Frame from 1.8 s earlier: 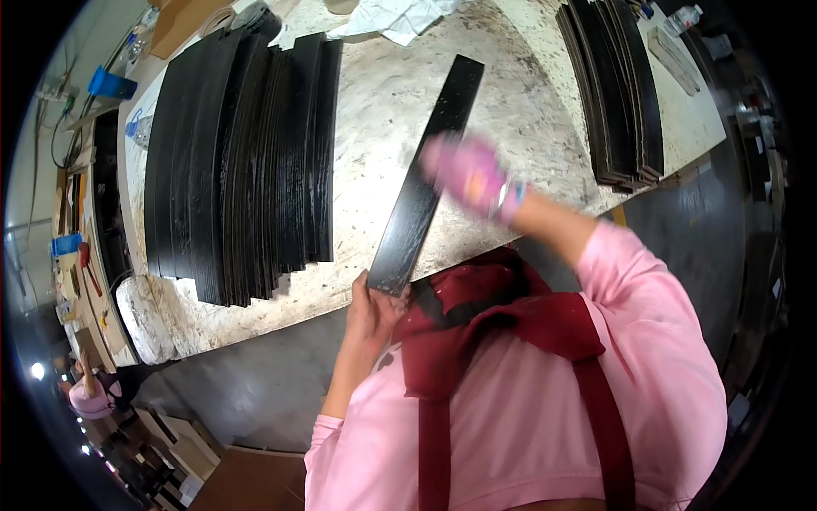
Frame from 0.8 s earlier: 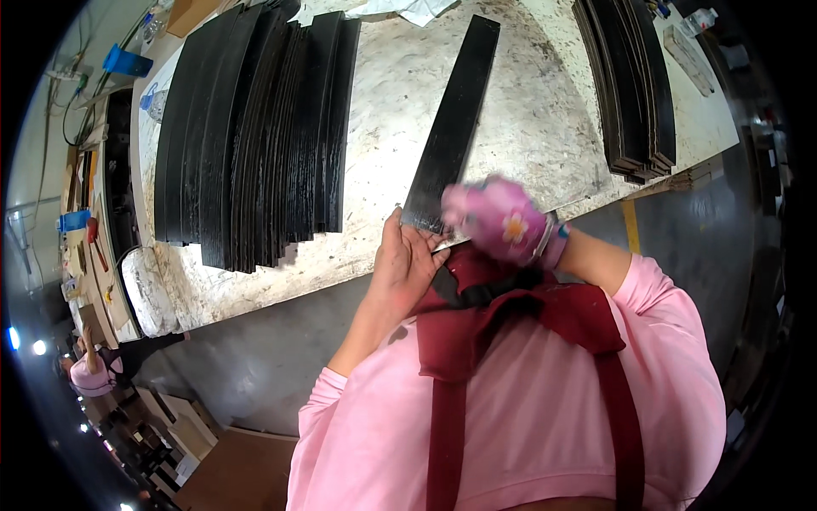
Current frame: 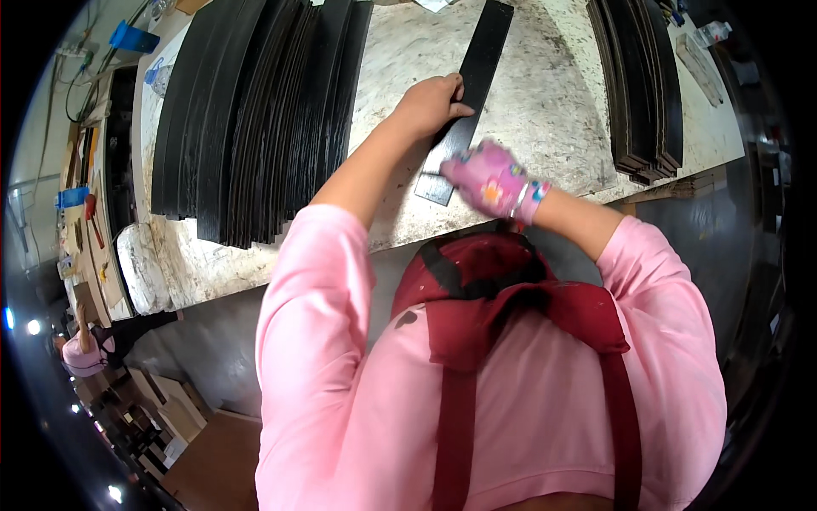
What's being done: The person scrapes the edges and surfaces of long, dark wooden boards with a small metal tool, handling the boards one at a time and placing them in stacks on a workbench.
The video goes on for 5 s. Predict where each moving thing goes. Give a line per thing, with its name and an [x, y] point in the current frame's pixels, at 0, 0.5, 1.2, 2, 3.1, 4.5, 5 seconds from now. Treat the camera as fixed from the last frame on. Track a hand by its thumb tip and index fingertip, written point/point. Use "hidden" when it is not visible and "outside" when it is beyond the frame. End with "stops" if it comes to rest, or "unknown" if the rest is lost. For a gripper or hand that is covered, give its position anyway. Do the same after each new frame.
small metal scraper blade: [442, 175] [444, 176] [501, 125] [499, 84] [539, 161] [551, 137] [460, 129]
long dark wooden board: [470, 96] [471, 91] [468, 94] [435, 176] hidden hidden hidden
long dark wooden board: hidden hidden hidden hidden hidden [609, 70] [596, 45]
left hand: [468, 111]/[451, 98] [473, 116]/[452, 98] [453, 185]/[424, 148] [390, 272]/[374, 236] [417, 120]/[413, 103] [416, 180]/[392, 155] [418, 197]/[391, 161]
right hand: [466, 176]/[457, 172] [463, 196]/[462, 191] [508, 140]/[515, 146] [511, 84]/[517, 93] [546, 181]/[550, 180] [553, 144]/[557, 150] [467, 136]/[473, 136]

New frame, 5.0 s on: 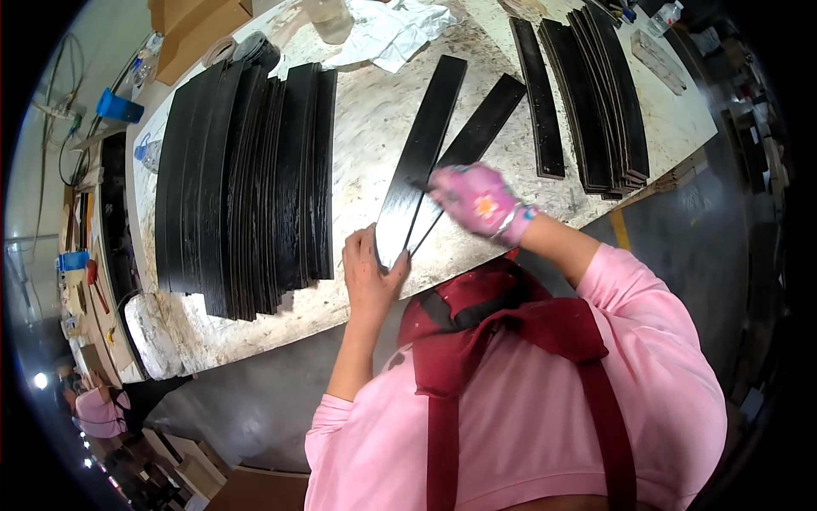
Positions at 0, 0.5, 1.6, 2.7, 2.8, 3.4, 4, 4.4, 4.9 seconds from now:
small metal scraper blade: [429, 189] [463, 94] [476, 76] [481, 97] [525, 65] [409, 155] [401, 183] [385, 220] [417, 260]
long dark wooden board: [416, 160] [419, 184] [440, 185] [438, 189] [446, 178] [417, 180] [406, 173] [409, 170] [423, 159]
left hand: [401, 257]/[371, 227] [392, 284]/[365, 253] [394, 275]/[371, 243] [396, 282]/[349, 254] [399, 279]/[369, 248] [356, 267]/[388, 263] [338, 256]/[371, 250] [341, 250]/[376, 248] [360, 235]/[383, 265]
right hand: [436, 195]/[443, 193] [472, 96]/[479, 97] [491, 84]/[490, 87] [485, 123]/[488, 122] [528, 74]/[530, 75] [425, 162]/[434, 162] [412, 185]/[421, 185] [401, 237]/[403, 231] [429, 249]/[434, 243]

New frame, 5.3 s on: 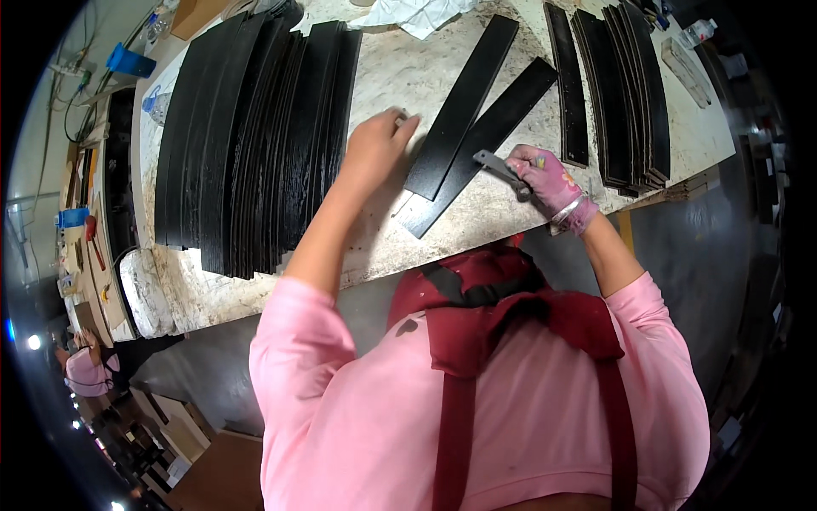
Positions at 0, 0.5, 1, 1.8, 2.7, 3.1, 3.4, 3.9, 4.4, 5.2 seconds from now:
small metal scraper blade: [500, 170] [476, 173] [450, 223] [526, 190] [509, 191] [512, 182] [505, 128] [446, 175] [494, 88] [419, 170]
long dark wooden board: [462, 105] [479, 105] [478, 112] [340, 124] [308, 113] hidden hidden hidden hidden hidden
long dark wooden board: [475, 148] [475, 148] [475, 148] [475, 148] [475, 148] [475, 148] [476, 151] [473, 151] [452, 189] [435, 180]
left hand: [422, 126]/[406, 128] [478, 124]/[458, 94] [482, 134]/[459, 112] [338, 167]/[317, 133] [290, 152]/[285, 131] [358, 184]/[328, 153] [424, 238]/[381, 194] [425, 235]/[379, 192] [394, 298]/[364, 265] [362, 279]/[392, 275]
right hand: [508, 165]/[508, 178] [495, 176]/[496, 170] [476, 213]/[471, 209] [532, 196]/[536, 194] [518, 197]/[520, 194] [522, 191]/[525, 190] [511, 140]/[517, 144] [460, 186]/[457, 183] [505, 104]/[505, 104] [435, 170]/[442, 171]

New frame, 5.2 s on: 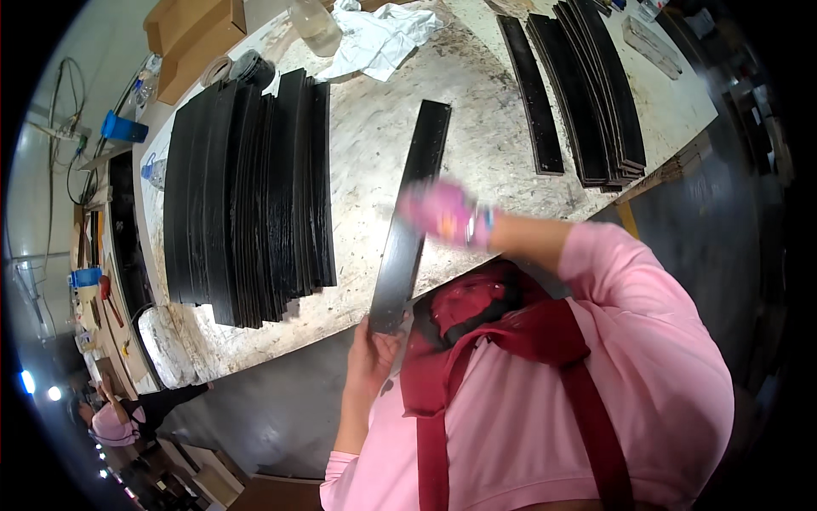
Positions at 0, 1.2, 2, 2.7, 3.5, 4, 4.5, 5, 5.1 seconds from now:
small metal scraper blade: [400, 208] [401, 290] [410, 286] [410, 233] [424, 112] [494, 175] [530, 145] [506, 144] [502, 148]
long dark wooden board: [411, 217] [413, 195] [416, 193] [416, 187] [410, 204] [293, 153] hidden hidden hidden
long dark wooden board: [535, 92] [535, 92] [535, 92] [535, 92] [535, 92] [535, 92] [526, 83] [498, 91] [487, 93]
left hand: [363, 318]/[391, 310] [406, 294]/[353, 271] [407, 295]/[359, 270] [404, 292]/[373, 269] [404, 300]/[371, 270] [300, 221]/[279, 198] [500, 193]/[483, 149] [493, 171]/[472, 125] [471, 171]/[452, 129]
right hand: [414, 206]/[421, 205] [421, 282]/[419, 279] [422, 268]/[422, 264] [431, 225]/[433, 221] [434, 118]/[440, 114] [494, 178]/[499, 178] [530, 153]/[533, 154] [508, 141]/[506, 145] [504, 142]/[502, 147]

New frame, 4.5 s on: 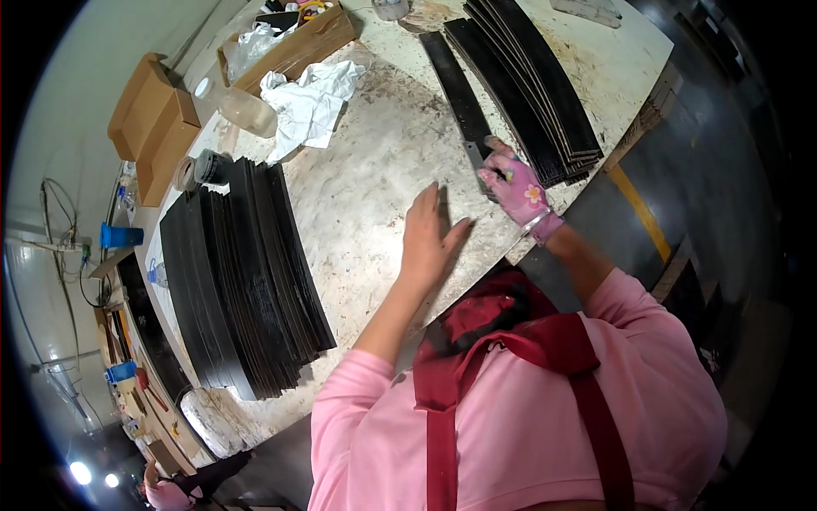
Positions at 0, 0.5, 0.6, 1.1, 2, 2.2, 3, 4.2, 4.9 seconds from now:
small metal scraper blade: [480, 166] [457, 172] [454, 178] [436, 162] [400, 322] [398, 286] [392, 298] [413, 271] [391, 315]
long dark wooden board: [462, 100] [438, 118] [427, 125] [422, 223] [419, 228] [419, 228] [417, 232] [416, 232] [415, 239]
left hand: [462, 224]/[433, 187] [453, 202]/[419, 165] [431, 209]/[400, 176] [408, 316]/[357, 297] [387, 331]/[339, 320] [360, 341]/[331, 330] [415, 331]/[354, 316] [409, 328]/[358, 313] [409, 328]/[351, 316]
right hand: [482, 175]/[487, 173] [458, 168]/[458, 173] [454, 171]/[455, 176] [440, 180]/[445, 175] [417, 299]/[417, 296] [412, 292]/[411, 286] [408, 297]/[407, 293] [429, 261]/[432, 257] [410, 312]/[408, 305]

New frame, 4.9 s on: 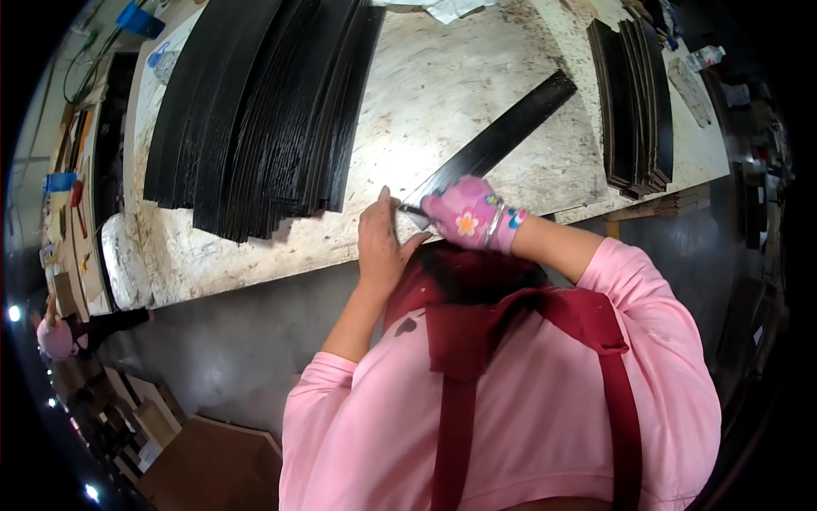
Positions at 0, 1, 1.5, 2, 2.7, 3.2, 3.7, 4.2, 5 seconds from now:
small metal scraper blade: [416, 211] [507, 97] [530, 82] [546, 96] [565, 96] [556, 95] [567, 86] [571, 136] [654, 149]
long dark wooden board: [488, 148] [459, 164] [462, 162] [490, 139] [479, 164] [475, 155] [474, 154] [324, 36] hidden
left hand: [423, 235]/[379, 187] [386, 262]/[370, 226] [382, 262]/[369, 227] [460, 199]/[436, 142] [437, 212]/[420, 159] [434, 208]/[416, 155] [433, 209]/[415, 157] [322, 60]/[295, 32] [628, 122]/[615, 127]
right hand: [441, 217]/[438, 209] [509, 107]/[512, 115] [538, 96]/[539, 101] [547, 104]/[546, 106] [577, 127]/[569, 118] [572, 116]/[566, 111] [583, 110]/[575, 107] [573, 141]/[566, 145] [654, 152]/[645, 149]

